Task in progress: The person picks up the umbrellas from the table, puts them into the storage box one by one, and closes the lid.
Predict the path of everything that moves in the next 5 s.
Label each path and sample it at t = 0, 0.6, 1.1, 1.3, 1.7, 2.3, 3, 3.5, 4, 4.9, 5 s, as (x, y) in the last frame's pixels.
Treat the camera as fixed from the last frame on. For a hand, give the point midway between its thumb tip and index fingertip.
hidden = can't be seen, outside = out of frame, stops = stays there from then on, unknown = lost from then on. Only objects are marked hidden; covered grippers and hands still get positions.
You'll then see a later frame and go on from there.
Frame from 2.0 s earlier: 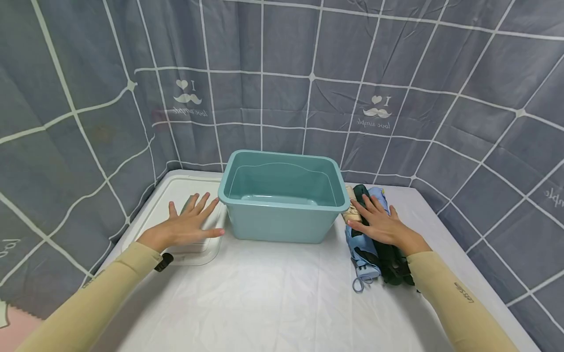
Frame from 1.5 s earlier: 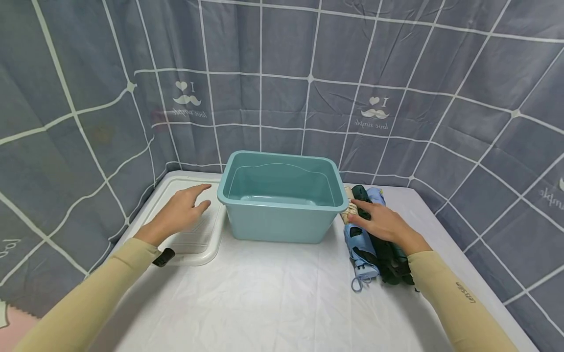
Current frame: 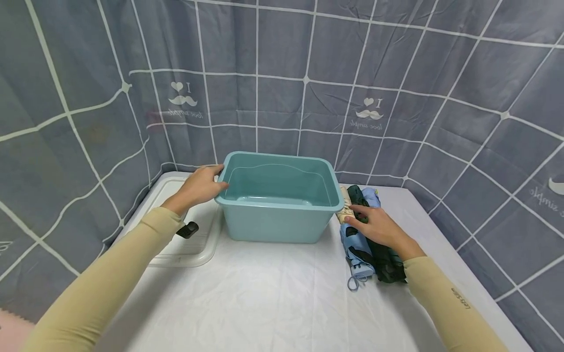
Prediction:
light blue and black folded umbrella: (357, 251) (357, 251) (357, 251) (357, 251) (355, 253) (352, 252) (351, 251) (352, 246) (361, 229) (362, 198) (360, 195)
right hand: (345, 212) (345, 218) (345, 223) (345, 225) (344, 233) (339, 233) (341, 232) (342, 225) (350, 206) (351, 174) (349, 171)

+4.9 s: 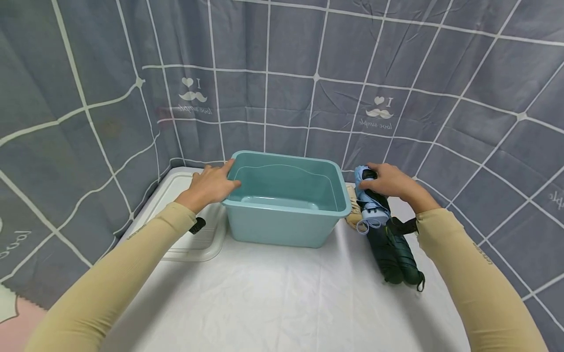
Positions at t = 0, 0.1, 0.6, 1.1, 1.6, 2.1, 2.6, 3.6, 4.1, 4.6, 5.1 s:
light blue and black folded umbrella: (371, 198) (369, 195) (355, 183) (338, 177) (316, 176) (298, 180) (286, 186) (261, 195) (256, 197) (251, 197) (250, 197)
right hand: (360, 174) (358, 171) (344, 162) (326, 156) (304, 159) (286, 168) (275, 176) (250, 186) (246, 189) stops

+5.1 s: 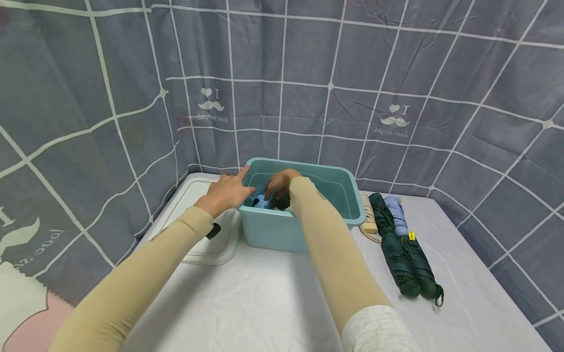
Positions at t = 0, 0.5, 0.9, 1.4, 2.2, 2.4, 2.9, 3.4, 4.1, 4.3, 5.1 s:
right hand: (260, 197) (260, 197) (264, 198) (266, 194) (279, 189) (283, 191) (301, 192) (324, 190) (361, 196) (369, 201) (381, 225)

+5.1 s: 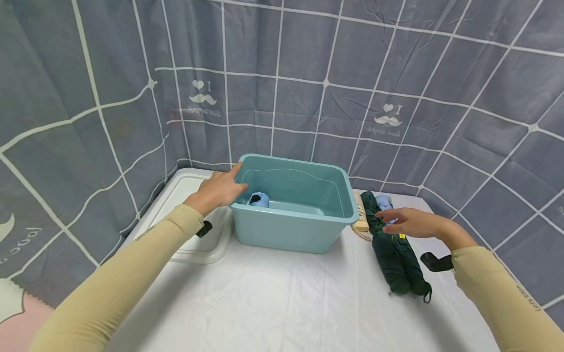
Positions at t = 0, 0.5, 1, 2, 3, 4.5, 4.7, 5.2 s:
dark green folded umbrella: (389, 262) (389, 262) (389, 262) (391, 263) (388, 264) (390, 259) (391, 256) (392, 244)
right hand: (375, 224) (381, 233) (382, 241) (376, 245) (372, 247) (372, 243) (373, 239) (375, 228)

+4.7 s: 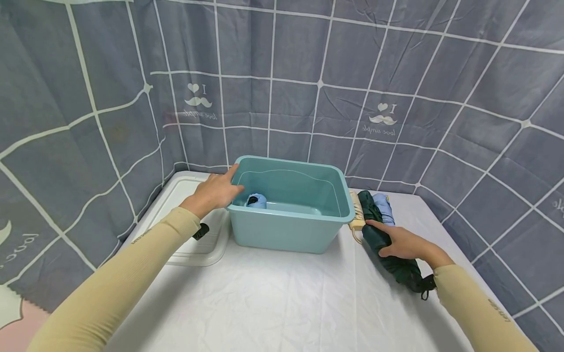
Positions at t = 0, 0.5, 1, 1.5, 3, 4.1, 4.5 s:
dark green folded umbrella: (385, 253) (386, 242) (386, 226) (382, 211) (348, 182) (307, 187) (298, 190)
right hand: (370, 238) (371, 226) (371, 210) (370, 195) (339, 162) (298, 170) (288, 175)

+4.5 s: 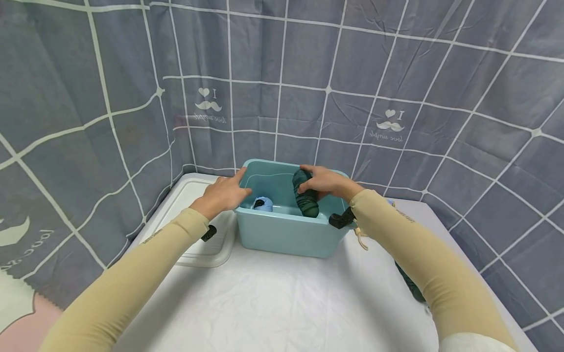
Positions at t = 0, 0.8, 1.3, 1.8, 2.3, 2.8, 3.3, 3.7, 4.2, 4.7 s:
dark green folded umbrella: (306, 194) (297, 198) (294, 203) (291, 206) (287, 207) (279, 205) stops
right hand: (296, 178) (284, 187) (281, 196) (278, 202) (273, 203) (271, 203) (270, 202) (273, 199) (293, 190) (318, 179)

